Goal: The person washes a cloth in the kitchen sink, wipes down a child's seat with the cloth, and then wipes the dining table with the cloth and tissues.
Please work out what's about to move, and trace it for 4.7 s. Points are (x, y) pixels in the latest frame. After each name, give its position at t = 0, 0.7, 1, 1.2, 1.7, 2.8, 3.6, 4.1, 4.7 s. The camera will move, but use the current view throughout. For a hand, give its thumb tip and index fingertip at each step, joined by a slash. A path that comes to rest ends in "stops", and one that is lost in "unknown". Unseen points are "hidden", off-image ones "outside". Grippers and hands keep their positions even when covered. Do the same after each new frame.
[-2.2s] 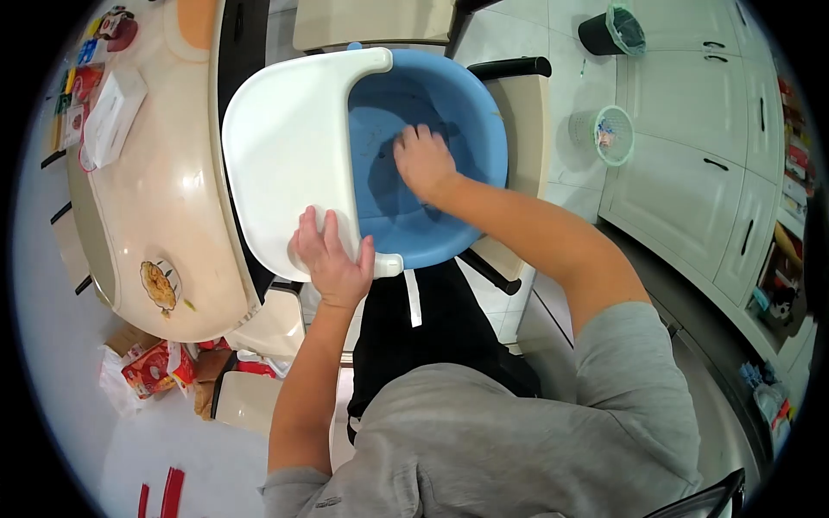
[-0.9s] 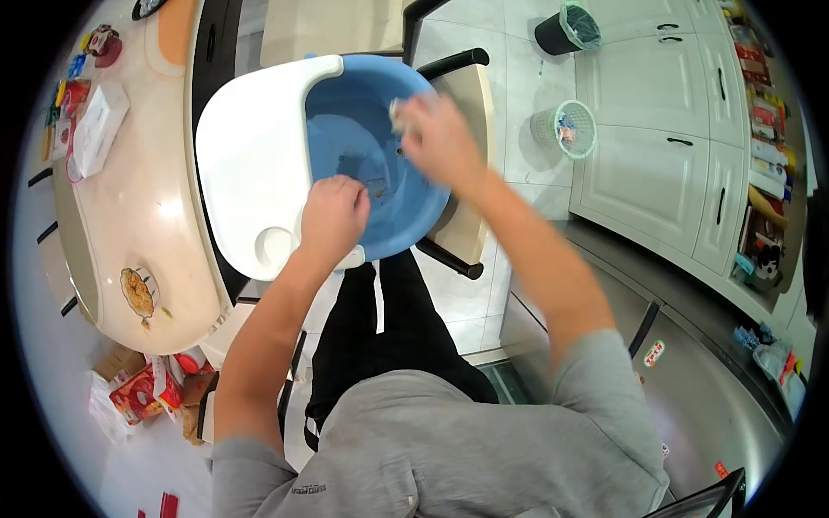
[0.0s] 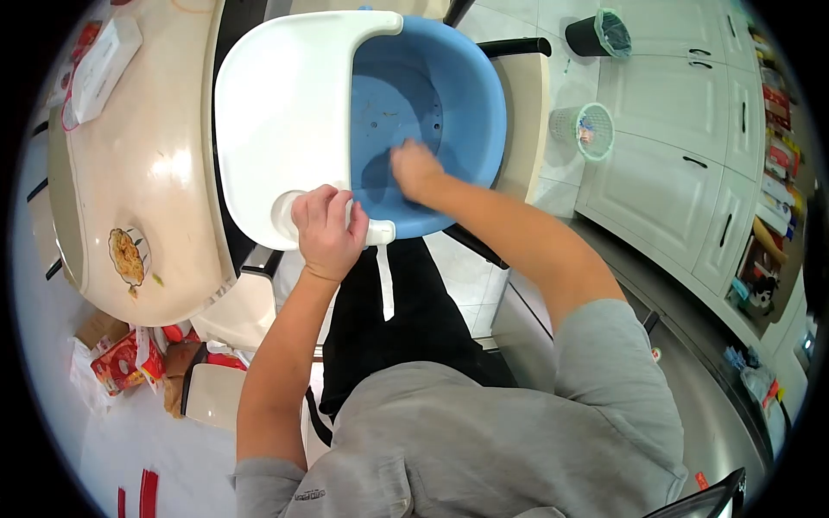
beige cleaning cloth: hidden (394, 95) hidden hidden hidden (382, 117) (384, 151) (368, 139) (379, 172)
right hand: (404, 164)/(402, 152) (400, 105)/(398, 97) (395, 139)/(396, 131) (418, 110)/(419, 102) (424, 135)/(424, 134) (391, 136)/(384, 130) (400, 162)/(394, 148) (390, 164)/(382, 154) (404, 176)/(359, 160)

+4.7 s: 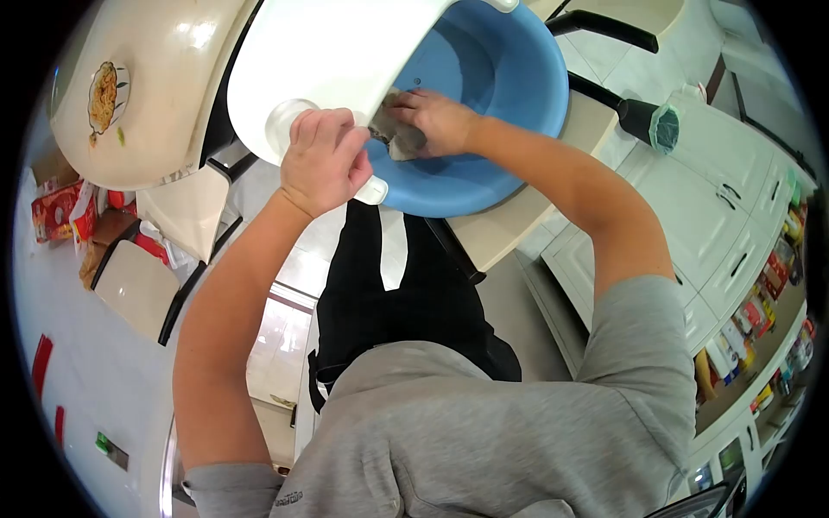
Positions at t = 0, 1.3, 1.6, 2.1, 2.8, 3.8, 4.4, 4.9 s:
beige cleaning cloth: (399, 129) (425, 117) (395, 142) (458, 135) (478, 202) (222, 465) (216, 461) (242, 470)
left hand: (356, 153)/(365, 135) (355, 153)/(365, 134) (355, 153)/(364, 134) (353, 151)/(362, 135) (375, 206)/(378, 188) (266, 436)/(267, 430) (264, 453)/(264, 451) (294, 465)/(293, 464)
right hand: (421, 146)/(387, 107) (431, 117)/(415, 103) (400, 153)/(396, 149) (449, 122)/(446, 118) (469, 205)/(462, 187) (220, 464)/(219, 458) (216, 463)/(217, 462) (243, 471)/(244, 470)

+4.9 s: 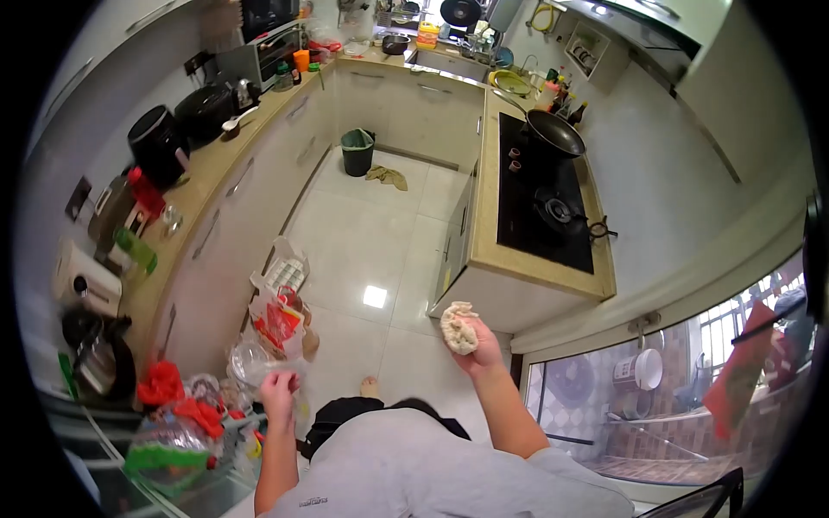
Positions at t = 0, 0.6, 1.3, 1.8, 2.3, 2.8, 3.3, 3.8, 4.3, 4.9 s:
beige cleaning cloth: (459, 328) (469, 115) (468, 53) (461, 65) (468, 65) (465, 69) (464, 70) (471, 69) (461, 69) (463, 68)
left hand: (286, 373)/(289, 375) (389, 114)/(390, 115) (453, 51)/(454, 53) (455, 66)/(452, 68) (471, 65)/(469, 65) (468, 68)/(468, 70) (458, 69)/(457, 71) (472, 66)/(473, 68) (459, 65)/(459, 72) (467, 61)/(470, 66)
right hand: (460, 320)/(456, 310) (471, 111)/(469, 109) (469, 50)/(470, 51) (467, 61)/(467, 64) (491, 59)/(493, 57) (468, 65)/(467, 72) (473, 68)/(476, 70) (474, 70)/(478, 71) (469, 64)/(469, 65) (467, 65)/(468, 68)

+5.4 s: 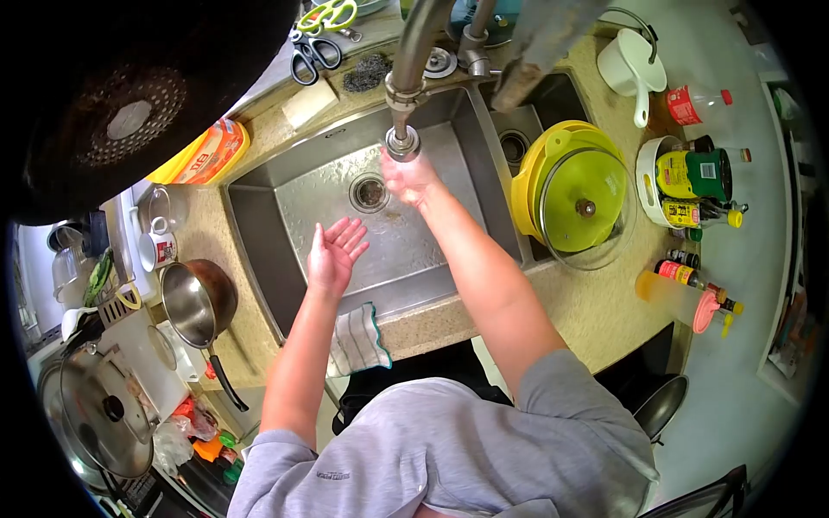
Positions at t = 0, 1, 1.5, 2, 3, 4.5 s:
beige cleaning cloth: (400, 177) (397, 191) (401, 232) (424, 228) (464, 220) outside
metal faucet lever: (497, 73) (507, 59) (501, 66) (501, 66) (501, 66) hidden
left hand: (318, 224)/(348, 217) (395, 158)/(399, 169) (364, 224)/(412, 220) (262, 273)/(308, 264) (302, 235)/(339, 236) outside
right hand: (384, 153)/(381, 150) (470, 47)/(477, 61) (390, 231)/(396, 209) (355, 182)/(375, 207) (425, 222)/(425, 221) outside

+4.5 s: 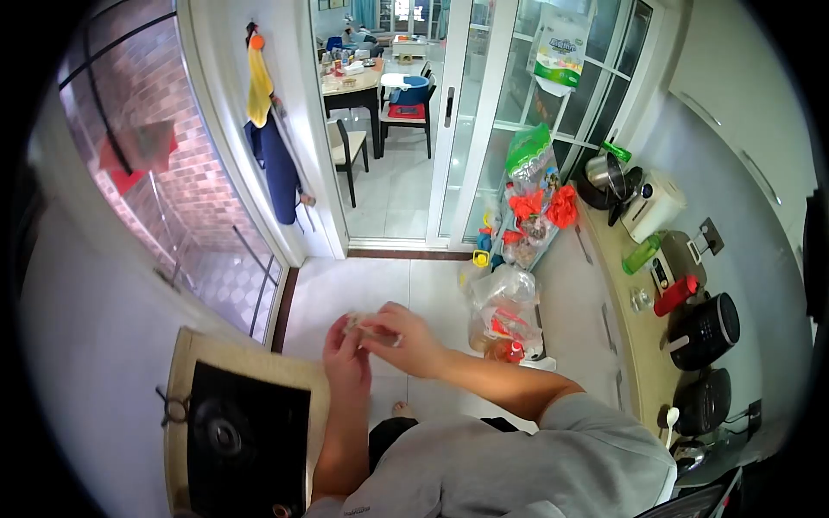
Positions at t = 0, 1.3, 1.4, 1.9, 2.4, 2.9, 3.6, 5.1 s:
beige cleaning cloth: (363, 329) (389, 77) (388, 81) (411, 72) (422, 68) (411, 92) (404, 94) (396, 76)
left hand: (351, 328)/(347, 316) (390, 77)/(388, 76) (399, 76)/(397, 74) (414, 69)/(413, 70) (396, 78)/(396, 81) (385, 84)/(380, 91) stops
right hand: (369, 343)/(365, 325) (407, 84)/(408, 85) (405, 86)/(404, 87) (414, 76)/(411, 77) (425, 65)/(422, 67) (404, 92)/(405, 90) (405, 94)/(405, 95) (398, 76)/(396, 75)

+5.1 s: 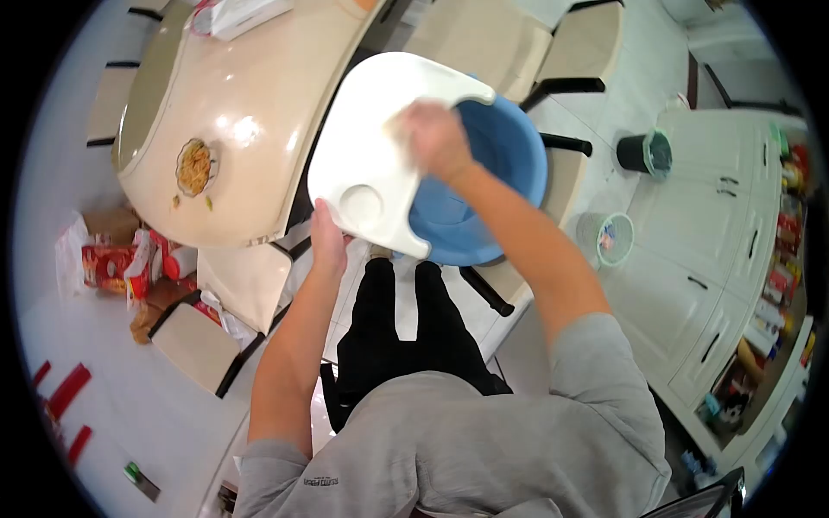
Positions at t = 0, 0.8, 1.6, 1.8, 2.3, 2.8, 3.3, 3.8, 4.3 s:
beige cleaning cloth: (399, 131) (312, 107) outside (264, 50) (241, 74) (253, 69) (235, 77) (219, 85) (205, 92)
white tissue pack: (249, 13) (249, 13) (249, 13) (255, 11) outside outside stops
dragon fruit half: (202, 21) (202, 21) (202, 21) (202, 21) (202, 21) (202, 21) (155, 68) (118, 206) (122, 203)
left hand: (317, 199)/(333, 196) (292, 229)/(309, 232) (212, 34)/(198, 14) (239, 18)/outside outside outside (163, 70)/(153, 54) (124, 201)/(110, 193) (127, 198)/(116, 189)
right hand: (412, 131)/(408, 118) (321, 96)/(320, 100) outside (283, 49)/(277, 35) (253, 77)/(242, 66) (268, 72)/(261, 56) (205, 49)/(199, 40) (168, 80)/(163, 75) (223, 87)/(207, 82)

